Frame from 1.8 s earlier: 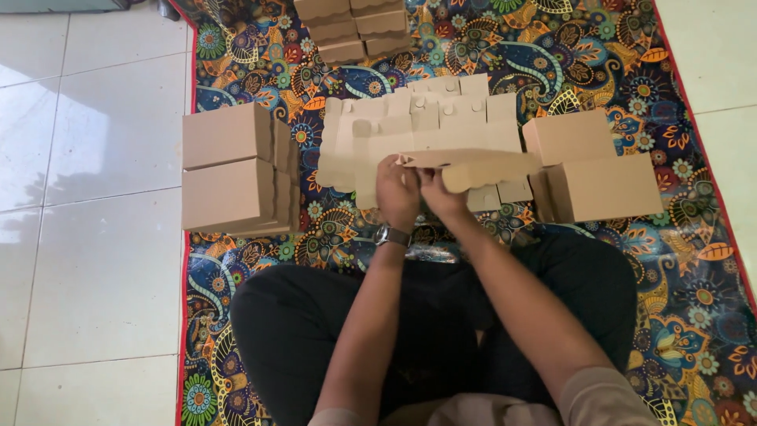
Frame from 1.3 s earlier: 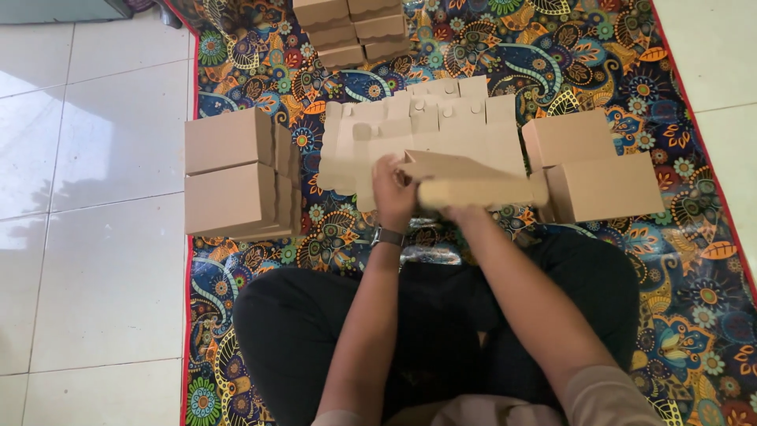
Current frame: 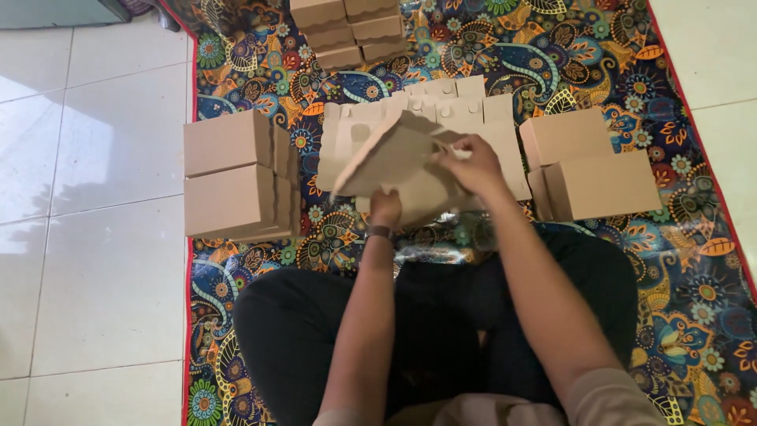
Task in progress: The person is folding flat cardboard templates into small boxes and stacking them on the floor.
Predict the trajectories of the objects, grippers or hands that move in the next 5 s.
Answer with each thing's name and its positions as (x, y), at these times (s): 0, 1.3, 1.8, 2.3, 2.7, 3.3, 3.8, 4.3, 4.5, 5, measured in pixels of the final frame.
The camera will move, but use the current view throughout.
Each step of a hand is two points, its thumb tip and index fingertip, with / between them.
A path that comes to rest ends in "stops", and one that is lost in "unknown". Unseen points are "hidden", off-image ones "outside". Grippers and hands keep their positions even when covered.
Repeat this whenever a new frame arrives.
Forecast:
brown cardboard box with scalloped lid: (402, 168) (371, 160) (381, 169) (380, 171) (380, 170) (377, 164) (385, 156) (403, 159) (400, 165) (428, 182)
left hand: (396, 188)/(385, 189) (398, 165)/(389, 153) (409, 176)/(410, 162) (410, 176)/(408, 164) (412, 176)/(410, 164) (411, 176)/(410, 163) (422, 183)/(420, 165) (365, 167)/(333, 163) (360, 165)/(346, 162) (405, 160)/(411, 149)
right hand: (437, 159)/(457, 147) (419, 168)/(422, 165) (427, 167)/(433, 173) (427, 171)/(431, 176) (420, 174)/(424, 172) (418, 174)/(421, 172) (415, 179)/(423, 175) (446, 165)/(444, 166) (442, 172)/(443, 174) (430, 143)/(431, 150)

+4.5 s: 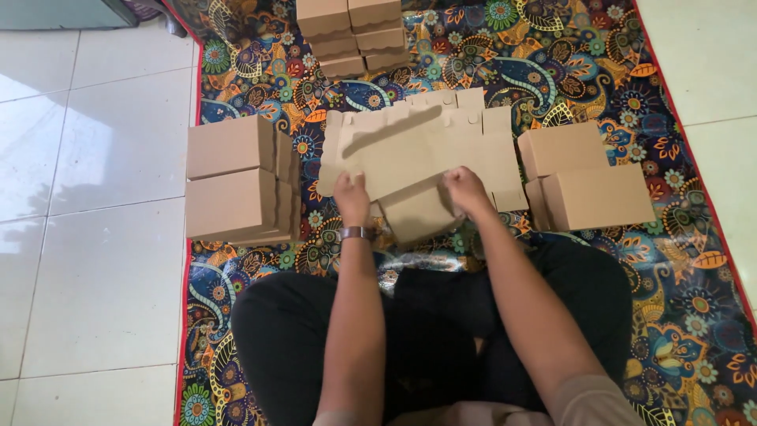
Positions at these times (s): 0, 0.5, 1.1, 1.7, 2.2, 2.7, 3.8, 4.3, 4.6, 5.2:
brown cardboard box with scalloped lid: (405, 173) (434, 188) (430, 180) (430, 180) (431, 178) (446, 179) (395, 186) (400, 167) (395, 166) (392, 166)
left hand: (365, 171)/(350, 169) (411, 167)/(417, 155) (411, 160)/(416, 160) (414, 162)/(416, 162) (416, 162)/(416, 160) (430, 168)/(414, 153) (340, 157)/(339, 142) (435, 168)/(419, 174) (424, 170)/(406, 166) (412, 170)/(409, 165)
right hand: (445, 180)/(447, 182) (436, 150)/(436, 157) (423, 169)/(423, 166) (423, 168)/(422, 168) (423, 166)/(420, 162) (425, 166)/(425, 162) (438, 158)/(458, 146) (445, 167)/(439, 156) (433, 165)/(429, 156) (424, 166)/(424, 162)

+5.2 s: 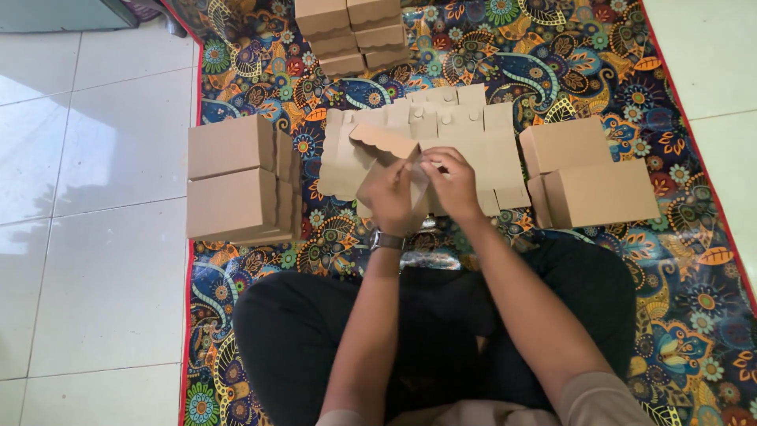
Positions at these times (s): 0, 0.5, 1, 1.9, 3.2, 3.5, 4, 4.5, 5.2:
brown cardboard box with scalloped lid: (390, 163) (391, 163) (388, 164) (394, 164) (412, 169) (418, 177) (428, 173) (427, 180) (424, 180)
left hand: (410, 167)/(407, 162) (414, 169)/(411, 162) (417, 169)/(416, 162) (426, 177)/(427, 161) (366, 163)/(366, 148) (383, 181)/(379, 152) (384, 183)/(385, 157) (387, 183)/(384, 160) (375, 183)/(382, 165)
right hand: (422, 163)/(422, 159) (420, 164)/(421, 162) (421, 166)/(422, 160) (420, 167)/(428, 163) (453, 161)/(457, 129) (458, 169)/(458, 141) (475, 159)/(470, 139) (469, 161)/(463, 138) (476, 169)/(460, 151)

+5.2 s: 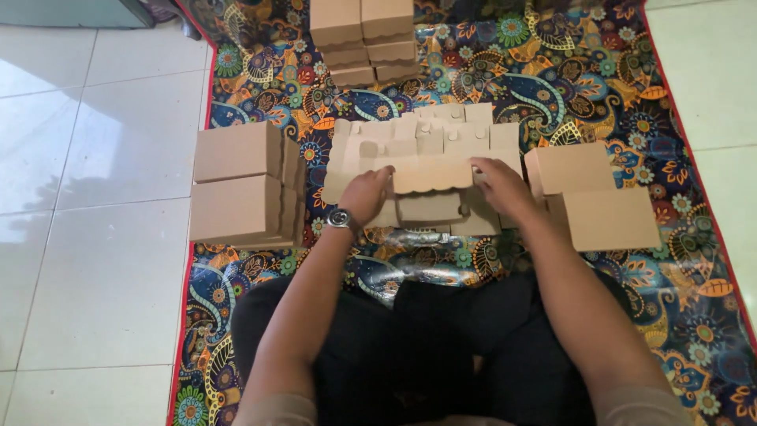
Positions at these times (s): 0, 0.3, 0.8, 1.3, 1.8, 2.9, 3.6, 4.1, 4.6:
brown cardboard box with scalloped lid: (432, 189) (435, 191) (432, 195) (418, 180) (413, 184) (416, 178) (408, 180) (399, 180) (429, 154)
left hand: (382, 188)/(390, 171) (394, 192)/(398, 184) (397, 215)/(403, 182) (389, 179)/(384, 163) (389, 181)/(391, 164) (426, 205)/(416, 178) (410, 190)/(396, 146) (383, 148)/(356, 139) (407, 162)/(375, 135)
right hand: (485, 182)/(470, 162) (483, 196)/(465, 180) (467, 211)/(457, 185) (446, 203)/(446, 165) (432, 204)/(437, 167) (432, 199)/(439, 163) (415, 208)/(428, 169) (427, 212)/(419, 178) (457, 165)/(476, 138)

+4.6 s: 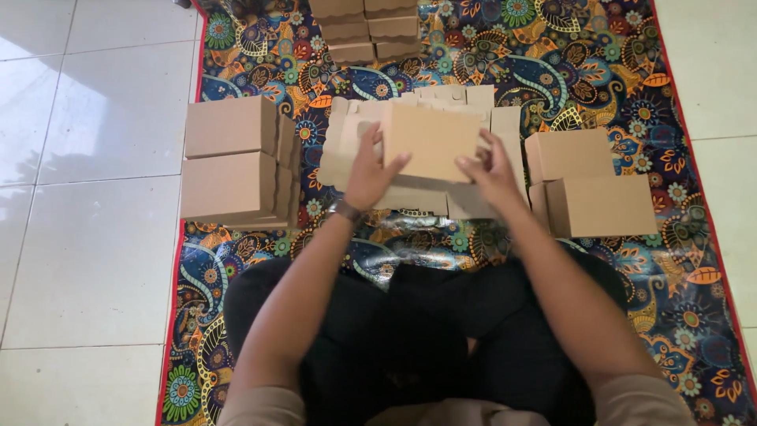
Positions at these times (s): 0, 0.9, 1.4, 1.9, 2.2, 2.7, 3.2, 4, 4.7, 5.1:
brown cardboard box with scalloped lid: (433, 143) (587, 142) (589, 142) stops
flat die-cut cardboard template: (420, 187) (420, 187) (420, 187) (426, 163) (423, 160) (428, 152) (426, 156) (420, 165) (420, 156) (421, 156)
left hand: (410, 150)/(378, 121) (396, 220)/(394, 202) (397, 219)/(393, 203) (390, 206)/(390, 200) (383, 198)/(381, 198) (383, 167)/(384, 165) (363, 194)/(359, 190) (403, 214)/(402, 212) (405, 206)/(409, 188) (405, 223)/(398, 202)
right hand: (461, 155)/(481, 128) (645, 139)/(649, 134) (600, 139)/(635, 145) (571, 136)/(590, 127) (468, 227)/(463, 196) (463, 210)/(459, 196) (443, 207)/(425, 197) (445, 204)/(451, 191) (444, 218)/(435, 206) (472, 230)/(464, 211)

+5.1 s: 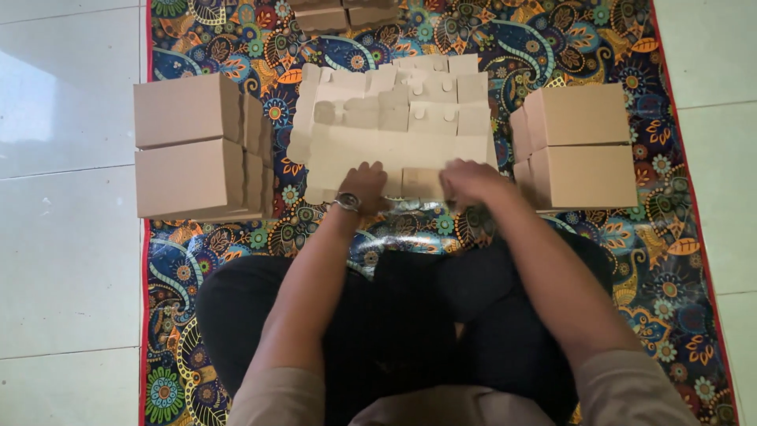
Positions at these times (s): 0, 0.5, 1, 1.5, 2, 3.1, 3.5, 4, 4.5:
flat die-cut cardboard template: (393, 147) (399, 148) (394, 148) (395, 147) (395, 147) (402, 132) (402, 134) (410, 128) (409, 127)
left hand: (388, 204)/(380, 182) (373, 199)/(378, 182) (357, 179)/(359, 167) (310, 182)/(303, 176) (313, 186)/(312, 180) (329, 135)/(325, 134) (330, 111)/(327, 107) (368, 158)/(339, 149) (398, 184)/(393, 161)
right hand: (457, 211)/(449, 191) (471, 192)/(472, 176) (466, 193)/(471, 171) (465, 192)/(471, 171) (466, 194)/(472, 170) (452, 189)/(464, 172) (470, 138)/(483, 118) (457, 159)/(464, 155) (413, 190)/(426, 157)

